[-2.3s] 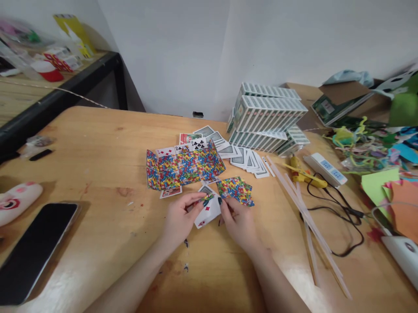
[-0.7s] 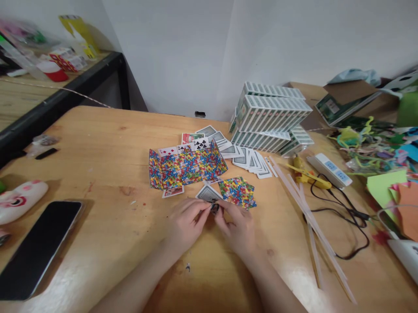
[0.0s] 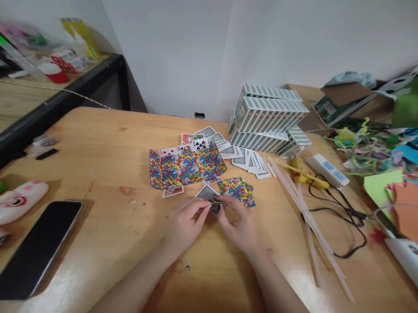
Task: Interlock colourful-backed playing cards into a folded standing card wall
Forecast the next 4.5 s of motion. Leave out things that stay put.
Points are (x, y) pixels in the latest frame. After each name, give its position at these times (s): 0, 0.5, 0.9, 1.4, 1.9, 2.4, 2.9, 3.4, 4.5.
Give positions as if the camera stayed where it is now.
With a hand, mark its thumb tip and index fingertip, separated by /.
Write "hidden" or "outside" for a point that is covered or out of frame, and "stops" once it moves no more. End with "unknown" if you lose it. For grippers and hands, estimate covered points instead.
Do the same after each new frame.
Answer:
right hand: (222, 210)/(216, 200) (221, 208)/(213, 205) (218, 209)/(213, 208) (222, 208)/(216, 208) (220, 208)/(216, 209) (221, 209)/(218, 210) (230, 204)/(225, 205) (227, 206)/(221, 207) (226, 206)/(220, 207)

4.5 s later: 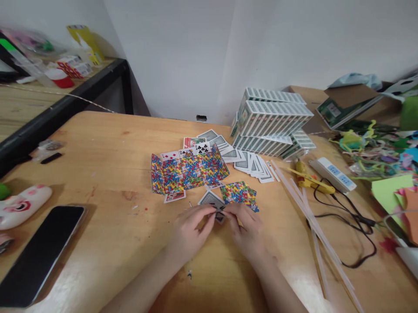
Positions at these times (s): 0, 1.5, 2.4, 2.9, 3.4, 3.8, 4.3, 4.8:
ace of diamonds card with colourful back: (219, 213) (219, 215) (220, 210) (212, 211) (212, 208) (216, 211) stops
left hand: (211, 216)/(218, 212) (210, 218)/(218, 214) (212, 213)/(211, 207) (205, 204)/(210, 198) (205, 209)/(208, 206) (208, 216)/(213, 213) stops
right hand: (229, 213)/(223, 214) (231, 213)/(226, 214) (232, 209)/(232, 206) (212, 220)/(210, 229) (219, 214)/(222, 202) (223, 217)/(216, 213) (222, 218)/(214, 210) (223, 218)/(216, 209)

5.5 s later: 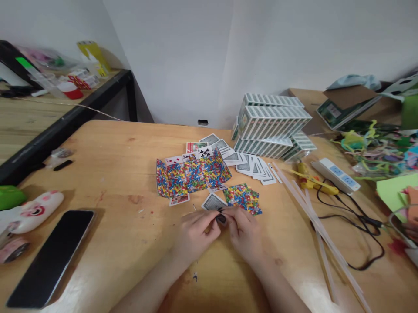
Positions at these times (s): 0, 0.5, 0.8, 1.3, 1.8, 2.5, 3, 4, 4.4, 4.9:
ace of diamonds card with colourful back: (221, 217) (221, 216) (222, 216) (222, 216) (220, 214) (219, 216) (218, 214) (219, 215) (217, 212) (224, 206)
left hand: (213, 221)/(221, 215) (210, 222)/(220, 215) (210, 223)/(221, 214) (210, 223)/(223, 213) (212, 217)/(218, 212) (208, 222)/(214, 203) (210, 220)/(216, 207) (211, 217)/(215, 213) (206, 211)/(209, 208) (211, 210)/(211, 199)
right hand: (229, 216)/(222, 216) (228, 216)/(222, 216) (229, 215)/(222, 215) (229, 214)/(223, 215) (230, 213)/(224, 212) (229, 213)/(223, 214) (230, 213)/(224, 213) (226, 219)/(219, 214) (226, 213)/(222, 207) (233, 206)/(237, 209)

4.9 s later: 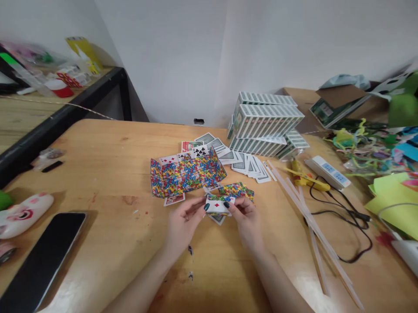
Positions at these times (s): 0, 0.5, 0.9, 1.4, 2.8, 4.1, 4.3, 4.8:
ace of diamonds card with colourful back: (219, 205) (219, 206) (219, 208) (217, 210) (216, 230) (213, 215) (213, 217) (212, 213)
left hand: (206, 209)/(206, 198) (204, 210)/(207, 201) (207, 210)/(209, 203) (209, 212)/(210, 212) (213, 253)/(221, 220) (205, 208)/(204, 218) (203, 207)/(205, 215) (204, 209)/(206, 214)
right hand: (228, 204)/(232, 207) (227, 205)/(230, 203) (227, 205)/(230, 206) (225, 207)/(230, 206) (222, 218)/(226, 217) (221, 212)/(224, 220) (218, 213)/(219, 221) (222, 208)/(217, 210)

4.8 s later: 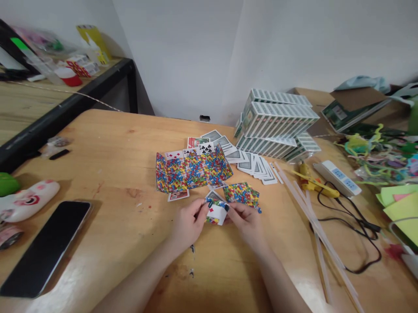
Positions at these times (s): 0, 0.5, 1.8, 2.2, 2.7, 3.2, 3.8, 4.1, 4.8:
left hand: (207, 207)/(209, 212) (208, 209)/(210, 212) (202, 208)/(205, 211) (203, 209)/(205, 214) (209, 219)/(213, 217) (205, 204)/(203, 212) (207, 206)/(208, 212) (207, 208)/(207, 216) (209, 210)/(208, 221)
right hand: (226, 207)/(220, 209) (227, 209)/(220, 206) (222, 215)/(217, 217) (220, 215)/(219, 220) (223, 218)/(223, 224) (227, 210)/(221, 214) (227, 209)/(216, 235) (224, 213)/(218, 226) (224, 211)/(216, 225)

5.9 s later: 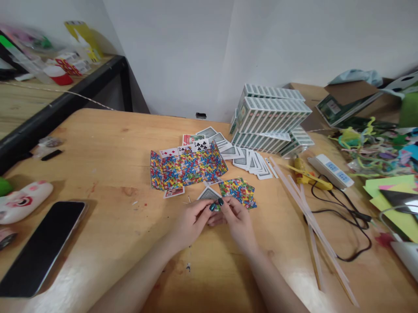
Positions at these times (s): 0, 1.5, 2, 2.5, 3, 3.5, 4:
ace of diamonds card with colourful back: (215, 207) (216, 212) (216, 209) (221, 214) (219, 221) (216, 207) (213, 212)
left hand: (211, 208)/(219, 204) (209, 211)/(216, 207) (209, 209)/(215, 205) (215, 213)/(219, 214) (214, 218)/(211, 223) (210, 205)/(207, 212) (207, 207)/(204, 219)
right hand: (220, 202)/(218, 205) (223, 205)/(221, 209) (223, 205)/(219, 204) (224, 204)/(221, 207) (218, 209)/(215, 213) (226, 200)/(222, 211) (223, 206)/(221, 221)

